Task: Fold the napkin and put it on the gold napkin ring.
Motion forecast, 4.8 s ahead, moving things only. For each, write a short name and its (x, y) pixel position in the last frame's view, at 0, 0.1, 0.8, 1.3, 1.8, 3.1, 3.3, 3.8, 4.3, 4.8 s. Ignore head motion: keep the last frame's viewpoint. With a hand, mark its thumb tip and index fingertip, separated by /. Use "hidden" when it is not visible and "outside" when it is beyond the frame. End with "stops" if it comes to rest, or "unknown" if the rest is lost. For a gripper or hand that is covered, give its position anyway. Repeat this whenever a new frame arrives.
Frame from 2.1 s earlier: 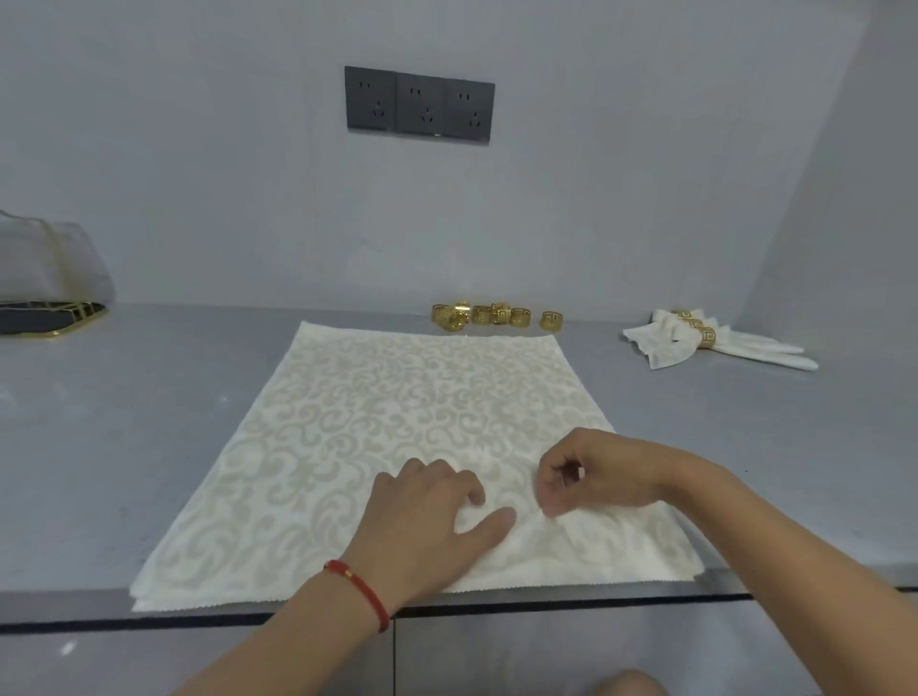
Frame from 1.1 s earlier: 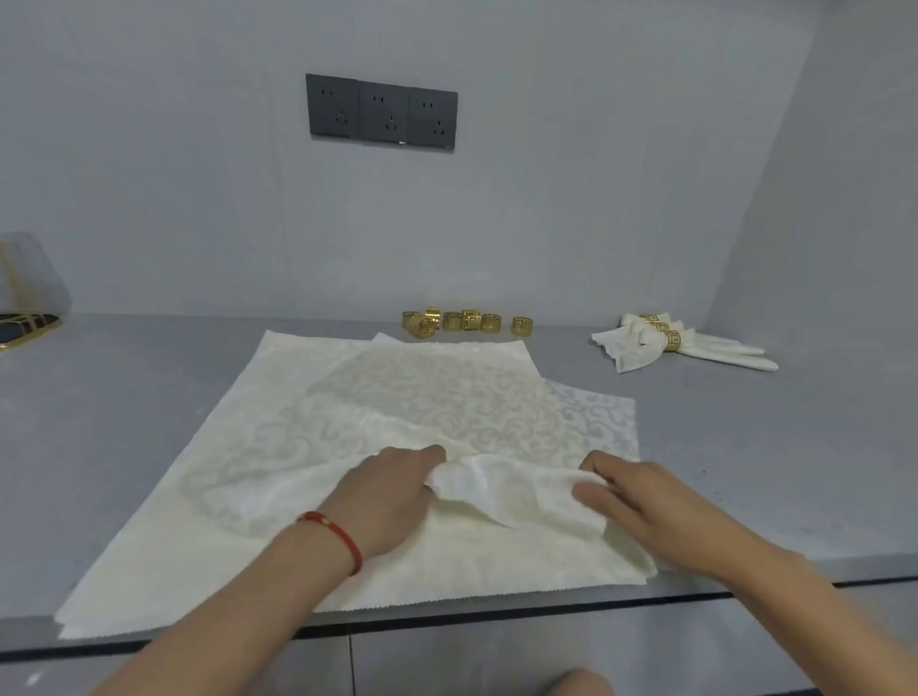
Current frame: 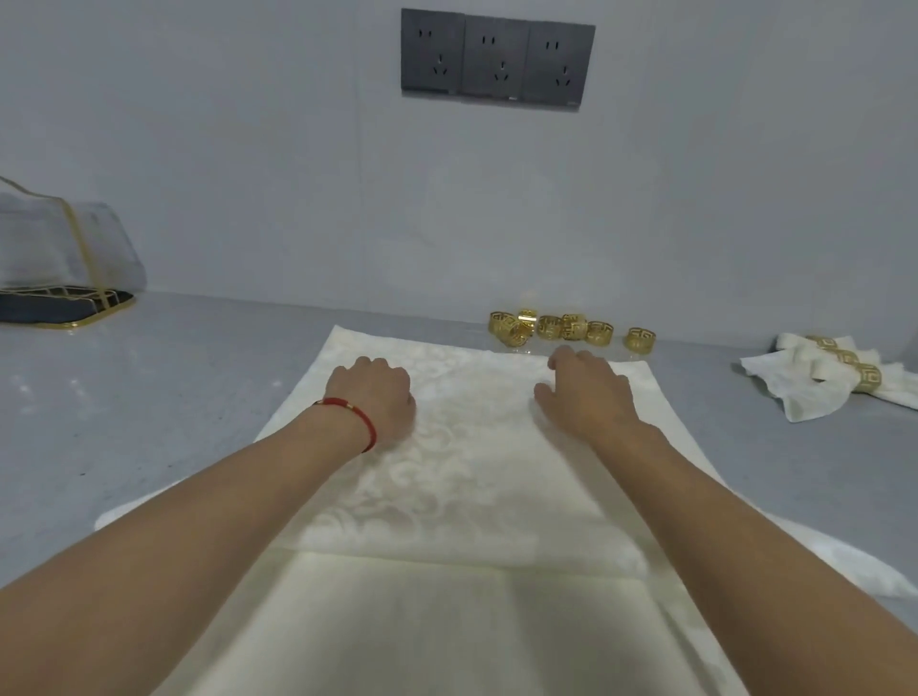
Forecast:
white patterned napkin: (473, 481) (475, 479) (482, 488) (475, 489) (478, 499) stops
left hand: (398, 389)/(387, 402) (403, 387)/(389, 392) (475, 403)/(477, 377) (479, 401)/(480, 383) (464, 356)/(470, 370) (459, 360)/(478, 361) (469, 358)/(479, 365) (469, 368)/(476, 371) (470, 362)/(482, 368) (466, 376)/(477, 374)
right hand: (541, 383)/(552, 372) (520, 391)/(523, 373) (502, 415)/(506, 404) (509, 359)/(508, 355) (504, 356)/(492, 355) (518, 371)/(501, 372) (509, 364)/(505, 373) (512, 370)/(502, 370) (508, 376)/(503, 374) (516, 385)/(510, 383)

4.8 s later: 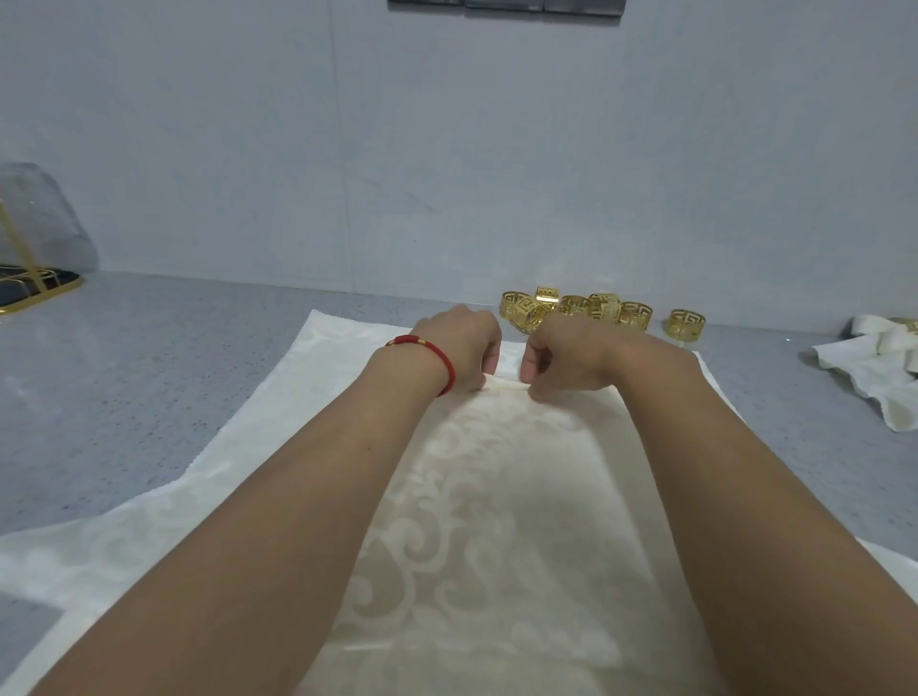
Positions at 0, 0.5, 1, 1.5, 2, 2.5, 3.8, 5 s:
white patterned napkin: (495, 531) (494, 534) (504, 521) (497, 518) (501, 530) (500, 530) (514, 521) (518, 503)
left hand: (473, 373)/(487, 371) (477, 383)/(486, 380) (461, 379)/(475, 377) (449, 384)/(455, 387) (433, 412)/(457, 411) (435, 404)/(437, 411) (405, 437)/(432, 446) (409, 427)/(411, 431)
right hand: (537, 385)/(530, 382) (529, 388)/(528, 381) (546, 379)/(530, 380) (568, 401)/(566, 404) (584, 419)/(554, 411) (575, 412)/(570, 413) (632, 446)/(605, 441) (654, 446)/(636, 450)

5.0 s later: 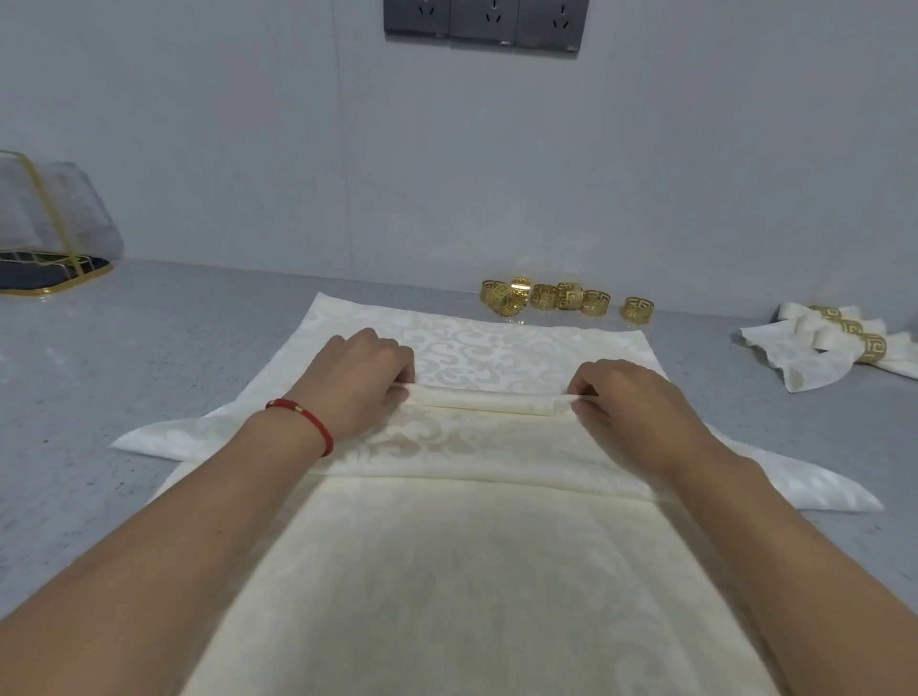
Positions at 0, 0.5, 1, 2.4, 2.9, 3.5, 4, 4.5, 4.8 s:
white patterned napkin: (485, 438) (485, 430) (488, 428) (491, 429) (473, 431) (459, 426) (491, 438) (534, 436) (560, 440)
left hand: (400, 380)/(402, 382) (393, 386)/(414, 386) (375, 404)/(403, 410) (426, 421)/(466, 401) (429, 414)/(435, 410) (447, 421)/(424, 404) (435, 414)/(460, 445) (481, 413)/(484, 415) (494, 412)/(489, 418)
right hand: (590, 395)/(577, 398) (580, 405)/(558, 398) (595, 424)/(579, 422) (584, 437)/(579, 436) (462, 450)/(460, 389) (462, 414)/(473, 389) (468, 412)/(491, 394) (539, 399)/(541, 412) (585, 429)/(632, 428)

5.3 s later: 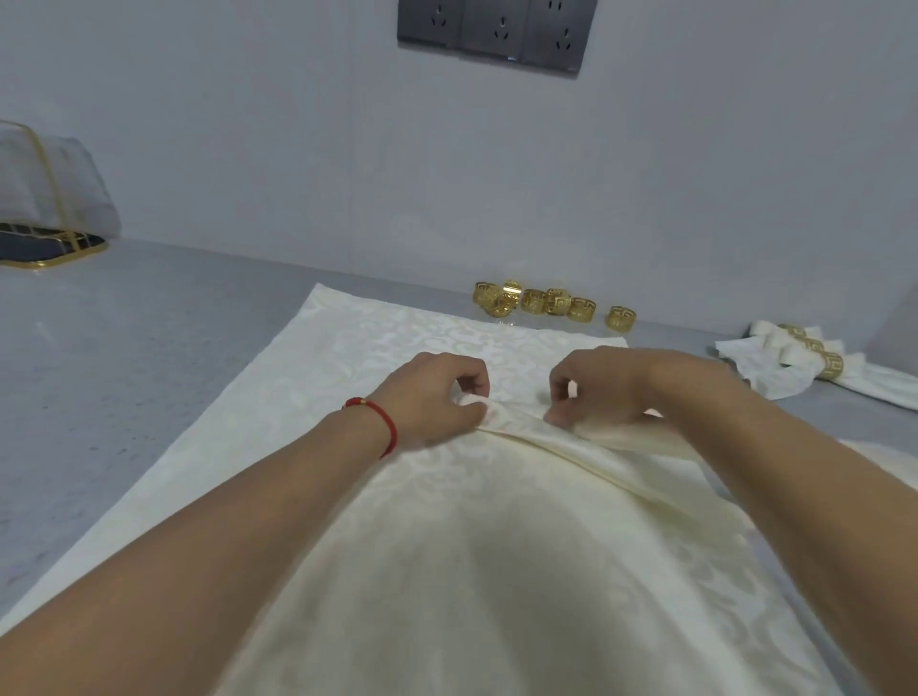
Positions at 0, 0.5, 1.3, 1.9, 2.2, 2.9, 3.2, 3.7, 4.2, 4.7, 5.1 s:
white patterned napkin: (538, 431) (521, 440) (490, 432) (499, 417) (500, 412) (503, 410) (516, 411) (531, 408) (519, 399) (536, 404) (508, 358)
gold napkin ring: (499, 304) (499, 304) (499, 304) (499, 304) (499, 304) (499, 304) (499, 304) (499, 304) (492, 304) (590, 319) (693, 359)
left hand: (483, 404)/(481, 403) (488, 408)/(485, 407) (468, 409)/(470, 409) (480, 404)/(474, 392) (497, 405)/(492, 393) (489, 390)/(492, 398) (505, 420)/(497, 396) (500, 414)/(502, 385) (500, 405)/(503, 370) (491, 384)/(498, 374) (456, 367)/(455, 369)
right hand: (553, 413)/(568, 416) (534, 422)/(560, 423) (491, 423)/(537, 414) (513, 428)/(500, 396) (516, 404)/(499, 398) (517, 407)/(520, 400) (512, 401)/(513, 401) (529, 358)/(520, 372) (498, 310)/(486, 302) (588, 311)/(597, 287) (709, 355)/(705, 340)

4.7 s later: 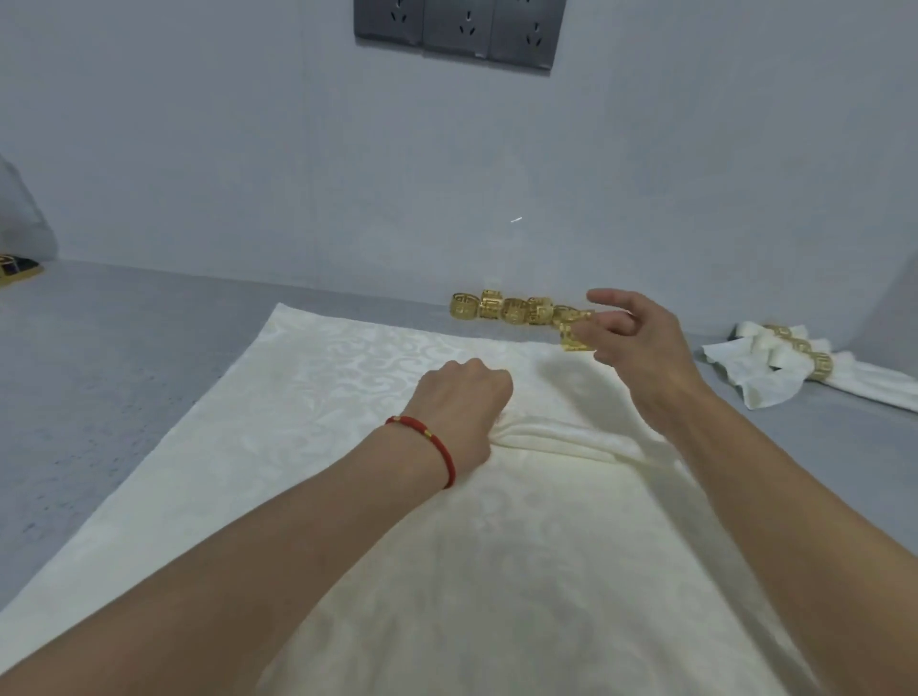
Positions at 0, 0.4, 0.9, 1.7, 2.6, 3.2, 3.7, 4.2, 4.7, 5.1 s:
white patterned napkin: (524, 435) (533, 392) (564, 401) (591, 431) (605, 409) (620, 425) (605, 436) (621, 438) (598, 440) (616, 449)
gold napkin ring: (578, 334) (699, 377) (652, 407) (585, 424) (603, 403) (620, 417) (604, 423) (592, 425) (587, 431) (607, 437)
left hand: (473, 413)/(481, 404) (433, 396)/(433, 399) (442, 403)/(437, 401) (495, 430)/(508, 426) (509, 398)/(518, 417) (520, 402)/(532, 431) (563, 455)/(560, 385) (580, 406)/(577, 386) (580, 437)/(563, 380) (543, 437)/(548, 389)
right hand: (575, 327)/(584, 300) (709, 372)/(703, 354) (647, 403)/(642, 382) (564, 443)/(580, 408) (608, 393)/(592, 387) (602, 408)/(596, 409) (601, 421)/(601, 430) (603, 409)/(596, 403) (589, 407)/(579, 397) (600, 401)/(605, 394)

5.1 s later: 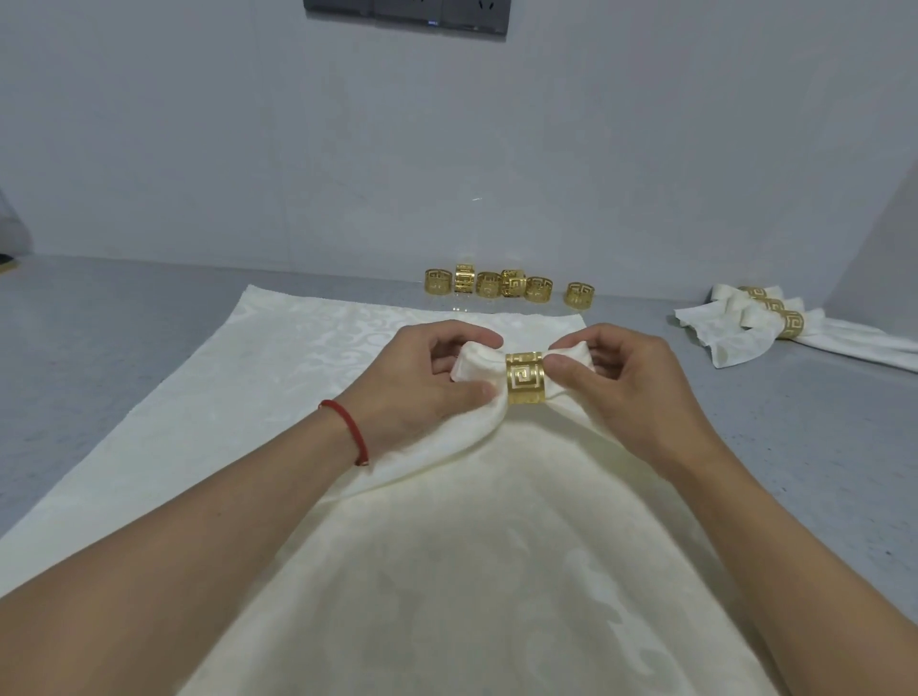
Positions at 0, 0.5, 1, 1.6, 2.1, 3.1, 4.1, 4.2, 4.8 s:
white patterned napkin: (522, 385) (523, 390) (721, 387) (862, 357) (847, 338) (872, 360) stops
gold napkin ring: (525, 379) (523, 384) (724, 383) (862, 354) (845, 336) (877, 355) stops
white patterned napkin: (416, 495) (416, 495) (416, 495) (416, 495) (416, 495) (412, 470) (377, 488) (377, 489) (379, 515)
left hand: (493, 395)/(497, 349) (524, 395)/(514, 352) (648, 363)/(630, 375) (811, 333)/(791, 333) (794, 313)/(767, 309) (436, 530)/(448, 486) (317, 620)/(384, 528) (332, 643)/(376, 567) (306, 516)/(328, 556)
right hand: (546, 357)/(551, 350) (541, 353)/(545, 357) (718, 366)/(719, 391) (896, 373)/(909, 357) (875, 390)/(879, 364) (548, 505)/(564, 518) outside/(397, 659) outside/(412, 693) (382, 491)/(391, 541)

